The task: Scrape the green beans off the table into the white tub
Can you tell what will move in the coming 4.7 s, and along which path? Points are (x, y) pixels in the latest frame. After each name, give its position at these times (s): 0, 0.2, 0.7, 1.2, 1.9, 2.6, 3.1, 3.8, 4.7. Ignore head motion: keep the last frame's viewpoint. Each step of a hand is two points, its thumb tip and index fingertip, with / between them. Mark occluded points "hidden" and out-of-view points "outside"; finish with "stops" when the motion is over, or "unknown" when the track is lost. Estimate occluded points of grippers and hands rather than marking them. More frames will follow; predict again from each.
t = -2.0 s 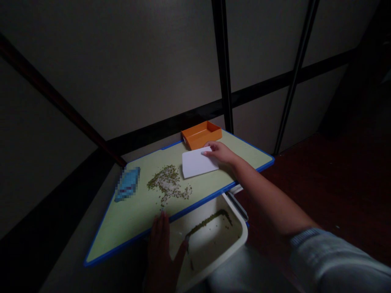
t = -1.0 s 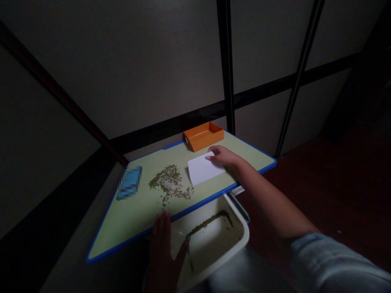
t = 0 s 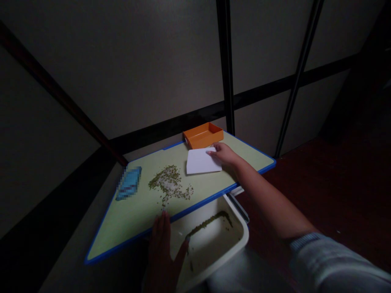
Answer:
white scraper card: (203, 161) (202, 165) (206, 158) (214, 150) (202, 169) (201, 171) (200, 158) (202, 162) (205, 166)
right hand: (207, 153)/(211, 153) (204, 157)/(208, 156) (211, 151)/(214, 151) (220, 144)/(221, 143) (203, 160)/(206, 158) (202, 163)/(206, 160) (204, 152)/(209, 151) (204, 152)/(205, 152) (206, 156)/(208, 154)

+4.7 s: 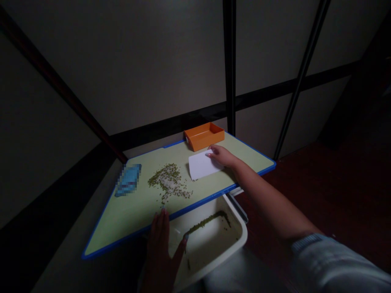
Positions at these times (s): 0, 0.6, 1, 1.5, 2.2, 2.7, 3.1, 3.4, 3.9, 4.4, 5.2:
white scraper card: (205, 165) (206, 163) (205, 165) (206, 166) (208, 162) (209, 156) (211, 162) (210, 165) (209, 168) (206, 175) (204, 182)
right hand: (206, 155)/(208, 153) (207, 152)/(210, 151) (206, 155)/(208, 153) (207, 154)/(208, 154) (210, 149)/(209, 150) (215, 145)/(212, 145) (212, 151)/(211, 150) (212, 153)/(211, 153) (209, 156)/(209, 156) (206, 167)/(210, 163) (206, 174)/(212, 169)

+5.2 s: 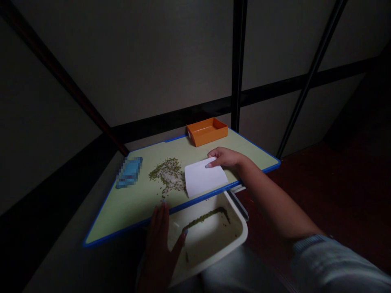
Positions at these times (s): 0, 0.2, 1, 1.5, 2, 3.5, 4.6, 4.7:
white scraper card: (205, 177) (204, 163) (209, 164) stops
right hand: (207, 169)/(214, 164) (206, 153)/(212, 153) (209, 150)/(210, 149) stops

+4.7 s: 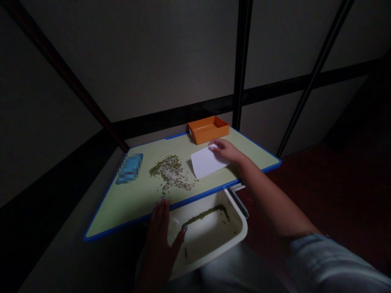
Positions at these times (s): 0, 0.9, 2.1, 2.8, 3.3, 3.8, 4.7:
white scraper card: (209, 161) (207, 165) (208, 162) (205, 164) (206, 169) (207, 177) (208, 164)
right hand: (209, 149)/(210, 147) (207, 154)/(209, 152) (209, 150)/(210, 150) (207, 153)/(208, 151) (206, 157)/(209, 156) (208, 168)/(211, 162) (208, 155)/(214, 153)

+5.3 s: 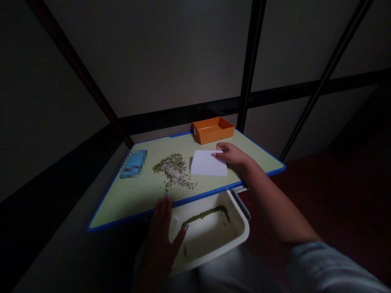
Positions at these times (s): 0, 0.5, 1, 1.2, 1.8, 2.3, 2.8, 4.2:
white scraper card: (208, 163) (209, 162) (208, 161) (208, 161) (212, 155) (206, 161) (216, 152) (215, 139)
right hand: (212, 156)/(218, 153) (213, 155)/(219, 151) (211, 155)/(218, 152) (212, 155)/(218, 151) (216, 148)/(224, 147) (210, 155)/(216, 152) (223, 146)/(228, 146) (224, 137)/(226, 139)

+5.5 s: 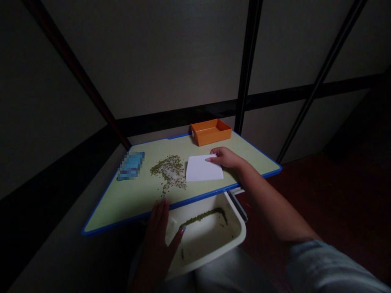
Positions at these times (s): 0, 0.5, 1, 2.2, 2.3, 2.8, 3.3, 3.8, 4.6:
white scraper card: (204, 168) (207, 161) (209, 152) (211, 156) (211, 158) (208, 160) (206, 168) (207, 177) (211, 152)
right hand: (206, 161)/(212, 161) (210, 155)/(215, 156) (215, 146)/(218, 147) (215, 143)/(219, 148) (214, 144)/(218, 149) (212, 147)/(213, 150) (207, 156)/(209, 158) (207, 167)/(209, 166) (218, 142)/(220, 146)

